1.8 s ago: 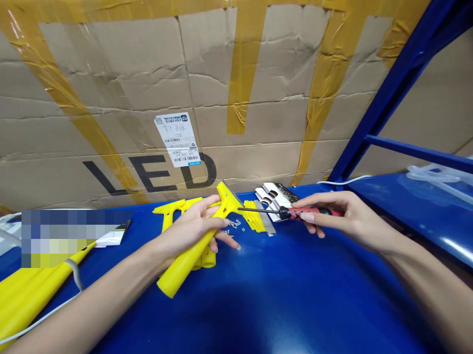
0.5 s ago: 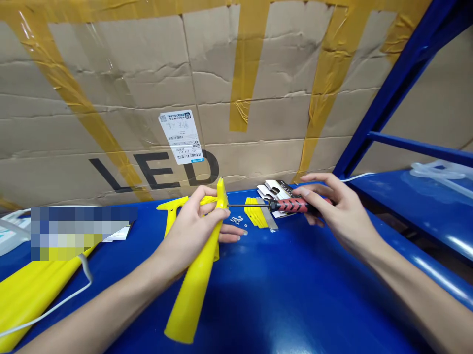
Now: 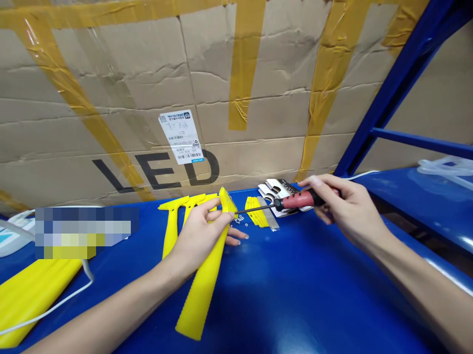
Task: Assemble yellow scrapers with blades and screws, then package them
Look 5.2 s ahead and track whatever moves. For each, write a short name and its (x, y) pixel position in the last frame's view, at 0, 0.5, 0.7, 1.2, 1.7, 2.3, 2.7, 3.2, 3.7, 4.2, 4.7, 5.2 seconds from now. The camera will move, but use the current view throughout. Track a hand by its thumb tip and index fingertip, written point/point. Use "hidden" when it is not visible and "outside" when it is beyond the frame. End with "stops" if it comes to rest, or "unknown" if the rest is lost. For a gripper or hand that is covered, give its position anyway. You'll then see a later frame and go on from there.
red and black screwdriver: (290, 203) (287, 199) (287, 200) (290, 195) (295, 198) (292, 198) (302, 200) (299, 198) (294, 198) (294, 199) (289, 198) (289, 194)
yellow scraper handle: (208, 265) (200, 263) (200, 263) (203, 253) (205, 254) (206, 266) (209, 264) (209, 269) (208, 269) (207, 270) (207, 266) (212, 270)
left hand: (234, 213)/(225, 199) (233, 206)/(226, 203) (232, 203)/(224, 208) (240, 201)/(233, 205) (239, 201)/(239, 210) (240, 206)/(240, 216) (240, 204)/(243, 216) (243, 213)/(229, 199) (243, 212)/(235, 206) (243, 211)/(237, 213) (236, 207)/(233, 212) (239, 213)/(235, 219)
right hand: (309, 181)/(300, 183) (317, 177)/(299, 181) (312, 184)/(302, 178) (310, 187)/(307, 177) (312, 189)/(313, 165) (318, 182)/(315, 173) (317, 180)/(321, 182) (317, 180)/(323, 184) (311, 180)/(316, 186) (311, 182)/(316, 187) (308, 196)/(306, 179) (307, 198)/(313, 177)

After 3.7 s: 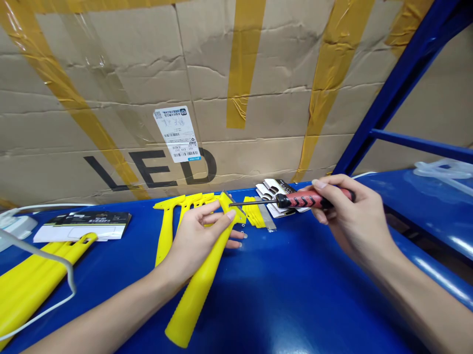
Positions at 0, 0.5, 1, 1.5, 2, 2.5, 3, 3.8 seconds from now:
left hand: (240, 213)/(232, 207) (240, 212)/(233, 214) (233, 208)/(230, 213) (235, 214)/(231, 220) (239, 215)/(233, 221) (232, 208)/(219, 188) (233, 212)/(223, 189) (232, 212)/(217, 209)
right hand: (310, 181)/(315, 188) (310, 183)/(315, 189) (307, 198)/(305, 180) (306, 200)/(312, 179) (317, 191)/(313, 169) (312, 191)/(308, 169) (312, 190)/(311, 176) (315, 194)/(320, 167)

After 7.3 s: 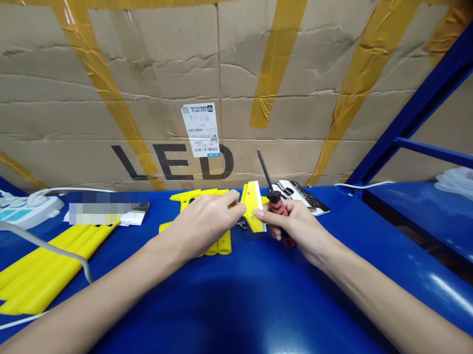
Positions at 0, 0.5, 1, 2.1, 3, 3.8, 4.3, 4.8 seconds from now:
red and black screwdriver: (276, 203) (281, 190) (297, 195) (230, 203) (293, 195) (278, 202) (266, 204) (269, 206)
yellow scraper handle: (209, 220) (207, 214) (212, 212) (168, 231) (169, 222) stops
yellow blade clamp plate: (252, 207) (261, 190) (273, 193) (221, 205) (267, 207) (259, 209) stops
metal scraper blade: (260, 205) (267, 188) (282, 193) (219, 204) (285, 212) hidden hidden hidden
left hand: (234, 214)/(229, 217) (231, 210)/(237, 212) (238, 208)/(242, 206) (189, 188)/(190, 189) (275, 202)/(272, 203) (246, 214)/(241, 215) (223, 220)/(222, 220) (233, 227)/(233, 224)
right hand: (252, 213)/(268, 219) (257, 197)/(267, 203) (274, 197)/(281, 205) (207, 212)/(223, 214) (289, 213)/(305, 211) (287, 217)/(286, 218) (275, 218)/(276, 218) (273, 219)/(276, 219)

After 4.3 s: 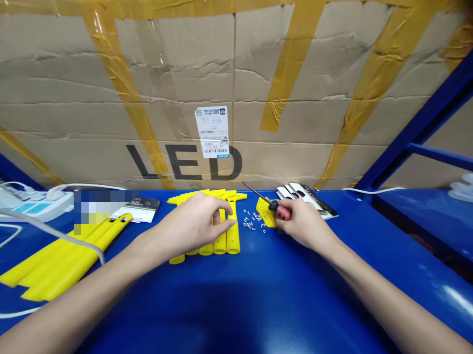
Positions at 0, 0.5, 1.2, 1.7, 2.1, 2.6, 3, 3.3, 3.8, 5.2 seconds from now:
red and black screwdriver: (274, 206) (277, 208) (282, 205) (285, 205) (283, 204) (281, 201) (206, 208) (167, 216) (234, 186) (349, 190)
yellow scraper with blade: (90, 256) (90, 256) (90, 256) (90, 256) (90, 256) (90, 256) (90, 256) (88, 246) (168, 207) (303, 183)
black and white card sleeve: (136, 209) (136, 209) (136, 209) (136, 209) (136, 209) (136, 209) (136, 209) (145, 209) (229, 191) (220, 182)
left hand: (233, 220)/(231, 220) (243, 227)/(242, 225) (272, 217)/(268, 211) (276, 223)/(275, 213) (282, 225)/(275, 217) (256, 221)/(254, 214) (158, 215)/(160, 216) (105, 231)/(122, 217) (160, 215)/(175, 210) (235, 213)/(233, 168)
right hand: (283, 220)/(285, 220) (281, 221)/(284, 220) (291, 218)/(292, 217) (292, 221)/(298, 218) (292, 216)/(294, 217) (280, 217)/(287, 215) (191, 212)/(205, 225) (148, 226)/(171, 233) (219, 178)/(227, 194) (326, 187)/(339, 198)

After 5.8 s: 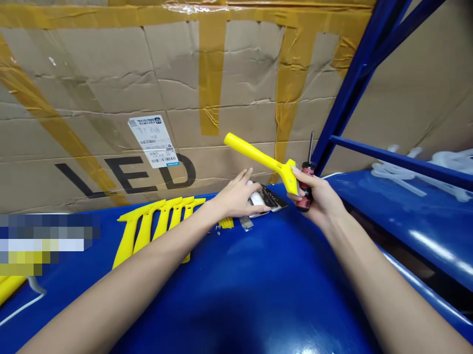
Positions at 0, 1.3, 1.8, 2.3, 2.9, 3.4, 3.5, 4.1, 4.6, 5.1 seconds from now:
red and black screwdriver: (307, 177) (249, 215) (247, 215) (248, 210) (248, 207) (248, 203) (248, 206) (247, 208) (246, 204) (246, 202)
yellow scraper with blade: (266, 160) (154, 243) (159, 245) (168, 262) (172, 257) (169, 259) (167, 258) (166, 264) (167, 260) (165, 260)
black and white card sleeve: (266, 200) (238, 197) stops
left hand: (270, 210)/(263, 188) (195, 211)/(201, 199) (195, 212)/(197, 196) (195, 213)/(192, 195) (195, 214)/(190, 195) (193, 213)/(189, 194) (193, 213)/(189, 194) (192, 214)/(192, 199) (192, 215)/(189, 197) (192, 215)/(187, 197)
right hand: (287, 169)/(293, 177) (249, 217)/(247, 213) (246, 214)/(247, 217) (257, 193)/(258, 201) (263, 195)/(259, 187) (264, 193)/(263, 185) (263, 192)/(260, 193) (260, 197)/(262, 190) (261, 198)/(263, 188) (257, 201)/(260, 189)

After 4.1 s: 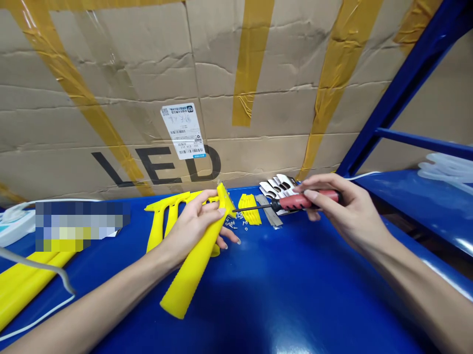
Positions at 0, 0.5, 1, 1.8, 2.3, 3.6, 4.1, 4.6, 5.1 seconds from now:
red and black screwdriver: (287, 204) (285, 200) (285, 197) (286, 216) (287, 203) (293, 192) (300, 193) (292, 196) (286, 197)
yellow scraper with blade: (200, 256) (198, 252) (197, 251) (198, 251) (197, 253) (211, 231) (202, 251) (198, 252) (196, 252)
left hand: (228, 207)/(223, 191) (226, 208)/(217, 189) (227, 208)/(215, 189) (226, 207)/(217, 188) (227, 208)/(217, 191) (233, 230)/(242, 227) (234, 209)/(228, 196) (234, 207)/(226, 199) (232, 208)/(224, 201)
right hand: (306, 192)/(305, 185) (306, 193)/(305, 183) (302, 197)/(302, 183) (292, 195)/(294, 187) (303, 189)/(310, 187) (305, 185)/(308, 186) (319, 179)/(326, 183) (310, 183)/(316, 183) (303, 184)/(305, 187)

